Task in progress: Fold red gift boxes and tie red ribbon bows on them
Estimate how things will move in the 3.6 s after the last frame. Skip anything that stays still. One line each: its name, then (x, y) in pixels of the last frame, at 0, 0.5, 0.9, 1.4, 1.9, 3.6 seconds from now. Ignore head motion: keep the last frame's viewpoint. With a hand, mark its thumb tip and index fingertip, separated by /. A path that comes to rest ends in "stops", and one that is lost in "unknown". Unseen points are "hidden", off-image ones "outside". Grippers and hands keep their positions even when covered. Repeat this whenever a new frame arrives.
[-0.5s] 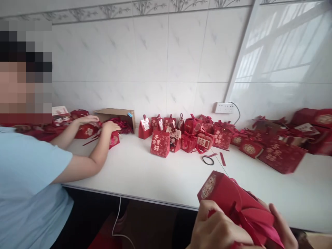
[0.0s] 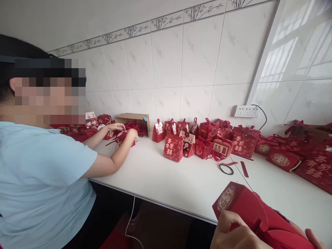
red gift box with ribbon bow: (263, 222) (268, 221) outside hidden hidden hidden

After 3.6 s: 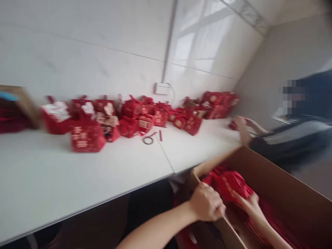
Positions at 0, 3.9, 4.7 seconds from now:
red gift box with ribbon bow: hidden (163, 155) (158, 150)
left hand: (225, 209)/(217, 207) (143, 151)/(149, 142) unknown
right hand: (239, 183)/(239, 181) (172, 161)/(169, 136) (160, 178)/(180, 129)

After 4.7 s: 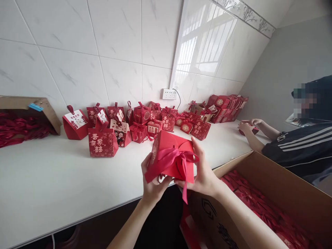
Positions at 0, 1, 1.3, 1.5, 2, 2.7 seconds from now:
red gift box with ribbon bow: (173, 157) (181, 159) (168, 164) (157, 166) (154, 167) (211, 168)
right hand: (176, 185)/(195, 137) (183, 176)/(199, 143) (174, 180)/(188, 145) (166, 186)/(178, 146) (164, 184)/(175, 146) (212, 185)/(237, 151)

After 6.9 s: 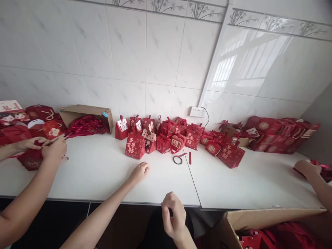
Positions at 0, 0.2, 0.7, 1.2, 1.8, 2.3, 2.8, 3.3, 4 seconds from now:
red floral gift box with gold characters and top tab: (135, 146) (135, 146) (136, 147) (156, 175) (154, 175) (153, 176) (155, 180) (156, 183) (154, 176)
left hand: (146, 168)/(148, 172) (142, 160)/(146, 159) (140, 134)/(134, 140) (161, 160)/(158, 165) (157, 160)/(159, 162) (157, 159)/(158, 164) unknown
right hand: (163, 207)/(161, 211) (171, 190)/(168, 198) (173, 189)/(170, 197) (168, 172)/(168, 167) (157, 165)/(158, 163) (158, 165)/(158, 162) unknown

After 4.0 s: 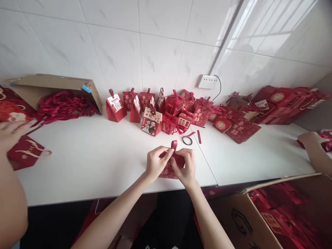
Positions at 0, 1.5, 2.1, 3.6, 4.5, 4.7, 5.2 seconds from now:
red floral gift box with gold characters and top tab: (170, 166) (170, 166) (171, 166) (154, 156) (118, 180) (114, 185) (112, 206)
left hand: (172, 149)/(173, 153) (171, 153)/(172, 153) (170, 153)/(176, 148) (147, 141)/(147, 129) (108, 161)/(110, 149) (101, 165)/(103, 151) (86, 177)/(89, 152)
right hand: (174, 156)/(176, 153) (176, 154)/(176, 155) (177, 154)/(176, 154) (170, 191)/(164, 189) (141, 153)/(139, 155) (129, 153)/(130, 157) unknown

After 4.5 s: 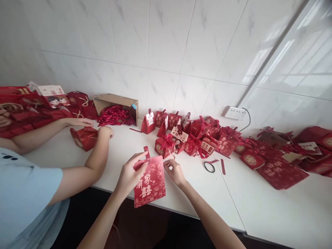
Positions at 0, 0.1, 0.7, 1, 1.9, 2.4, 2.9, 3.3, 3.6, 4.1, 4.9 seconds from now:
red floral gift box with gold characters and top tab: (149, 181) (146, 184) (149, 198) (149, 201) (204, 231) (143, 140) (148, 133) (178, 154) (208, 182) (198, 185) (189, 186)
left hand: (147, 162)/(148, 153) (142, 164)/(144, 154) (139, 168)/(140, 151) (140, 170)/(141, 152) (196, 203)/(189, 171) (142, 143)/(139, 141) (149, 139)/(144, 136) (170, 157)/(165, 150) (200, 189)/(198, 174) (192, 188)/(196, 178) (190, 172)/(188, 173)
right hand: (166, 165)/(164, 166) (155, 162)/(156, 166) unknown

